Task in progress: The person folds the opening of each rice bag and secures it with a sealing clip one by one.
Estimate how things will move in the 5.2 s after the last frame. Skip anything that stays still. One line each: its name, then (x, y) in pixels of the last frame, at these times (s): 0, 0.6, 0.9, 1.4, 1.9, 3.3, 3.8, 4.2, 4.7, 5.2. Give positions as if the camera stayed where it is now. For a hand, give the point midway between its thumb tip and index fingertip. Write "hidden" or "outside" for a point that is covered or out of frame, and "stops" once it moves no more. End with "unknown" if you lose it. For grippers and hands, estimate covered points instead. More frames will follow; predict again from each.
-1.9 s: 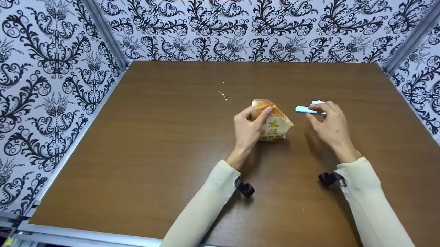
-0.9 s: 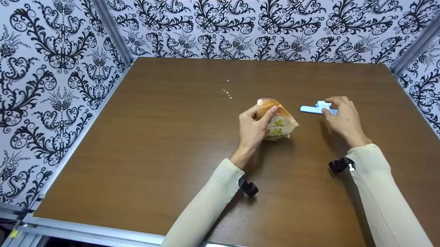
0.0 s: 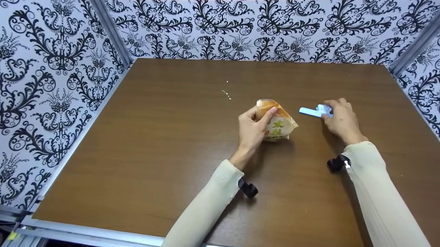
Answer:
blue sealing clip: (320, 113) (320, 116) (318, 116) (321, 119) (322, 118) (316, 129) (315, 133) (316, 135) (315, 137) (311, 136)
right hand: (325, 111) (326, 114) (324, 111) (321, 114) (322, 114) (321, 127) (322, 132) (323, 134) (322, 137) (319, 135)

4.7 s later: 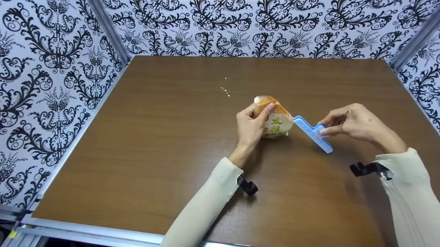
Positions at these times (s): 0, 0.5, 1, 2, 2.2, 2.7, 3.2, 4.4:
blue sealing clip: (313, 133) (310, 133) (308, 131) (308, 129) (308, 129) (307, 128) (305, 128) (301, 126)
right hand: (321, 133) (318, 131) (314, 130) (314, 128) (314, 128) (313, 128) (312, 127) (308, 125)

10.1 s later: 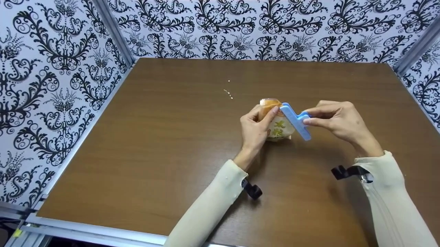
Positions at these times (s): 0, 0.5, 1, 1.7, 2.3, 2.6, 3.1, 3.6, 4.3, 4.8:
blue sealing clip: (296, 121) (295, 120) (295, 119) (295, 119) (294, 117) (293, 117) (292, 116) (291, 114) (290, 113) (288, 111)
right hand: (305, 119) (304, 117) (303, 117) (304, 117) (303, 116) (303, 115) (302, 114) (302, 113) (301, 111) (299, 110)

